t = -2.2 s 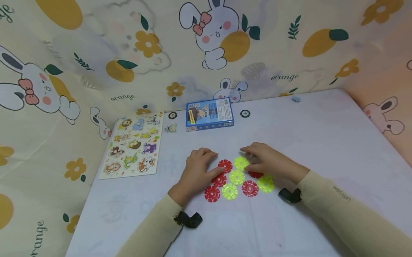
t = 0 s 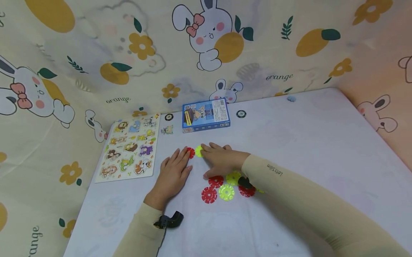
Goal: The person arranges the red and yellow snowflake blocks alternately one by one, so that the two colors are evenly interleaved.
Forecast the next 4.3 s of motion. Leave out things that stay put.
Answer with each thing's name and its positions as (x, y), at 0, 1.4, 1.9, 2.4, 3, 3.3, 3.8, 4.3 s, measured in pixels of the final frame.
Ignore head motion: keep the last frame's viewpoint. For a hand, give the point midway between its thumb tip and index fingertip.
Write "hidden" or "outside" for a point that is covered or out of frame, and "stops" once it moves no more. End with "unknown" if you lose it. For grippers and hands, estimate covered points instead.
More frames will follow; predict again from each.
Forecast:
red snowflake block: (252, 172) (252, 172) (250, 171) (235, 152) (227, 149) (218, 148) (216, 148) (214, 148)
right hand: (205, 165) (257, 165) (256, 170) (241, 148) (233, 162) (223, 162) unknown

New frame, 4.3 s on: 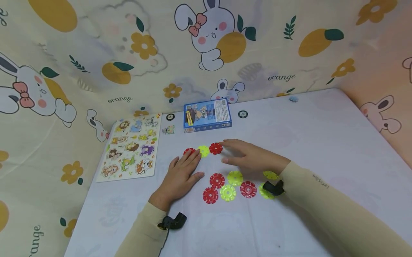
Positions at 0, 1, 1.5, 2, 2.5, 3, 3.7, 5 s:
yellow snowflake block: (271, 174) (271, 174) (265, 166) (239, 146) (233, 144) (228, 145) stops
right hand: (225, 153) (274, 170) (268, 165) (246, 145) (239, 157) (233, 159) (243, 151) (260, 191)

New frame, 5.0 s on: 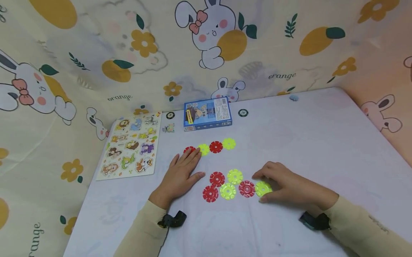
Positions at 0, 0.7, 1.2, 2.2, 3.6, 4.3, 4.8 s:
red snowflake block: (247, 188) (246, 193) (257, 154) (242, 140) stops
yellow snowflake block: (263, 189) (263, 189) (263, 189) (263, 189) (263, 189) (262, 155) (260, 136)
right hand: (260, 190) (249, 193) (260, 150) (244, 152) (264, 188) (264, 151) (265, 137)

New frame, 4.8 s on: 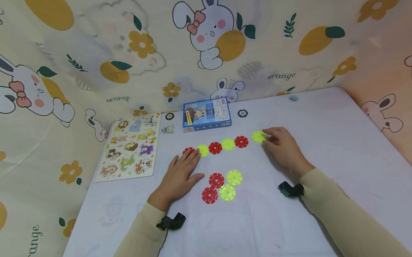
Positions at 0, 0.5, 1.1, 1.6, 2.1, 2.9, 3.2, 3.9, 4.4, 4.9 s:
red snowflake block: (216, 181) (216, 181) (216, 181) (217, 180) (229, 171) (271, 135) stops
right hand: (265, 137) (256, 148) (244, 149) (218, 181) (228, 165) (275, 137) (272, 145) (269, 145) (261, 136) (237, 176)

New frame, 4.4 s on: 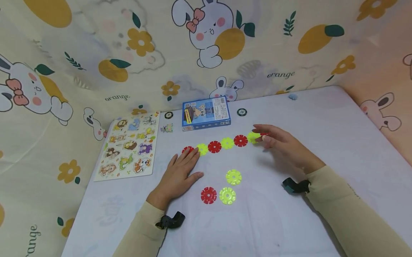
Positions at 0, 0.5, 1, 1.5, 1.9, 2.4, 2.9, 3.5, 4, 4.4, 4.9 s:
yellow snowflake block: (234, 177) (234, 177) (249, 156) (288, 130) (283, 132) stops
red snowflake block: (209, 195) (209, 195) (209, 195) (209, 195) (209, 195) (209, 195) (209, 195) (209, 195) (215, 190) (264, 139) (298, 130)
right hand: (261, 134) (236, 174) (255, 151) (296, 126) (283, 140) (282, 134) (256, 136) (212, 195) (220, 186) (267, 134) (305, 126)

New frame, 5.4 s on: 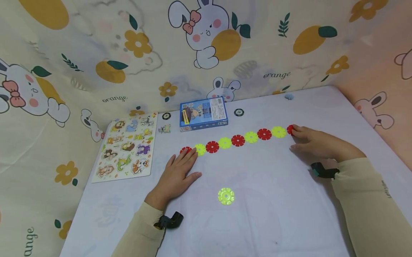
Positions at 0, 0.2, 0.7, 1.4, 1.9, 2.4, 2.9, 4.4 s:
yellow snowflake block: (226, 196) (226, 196) (226, 196) (226, 196) (230, 199) (265, 142) (311, 128) (307, 128)
right hand: (293, 139) (293, 140) (291, 129) (233, 163) (232, 198) (269, 137) (318, 122) (303, 138)

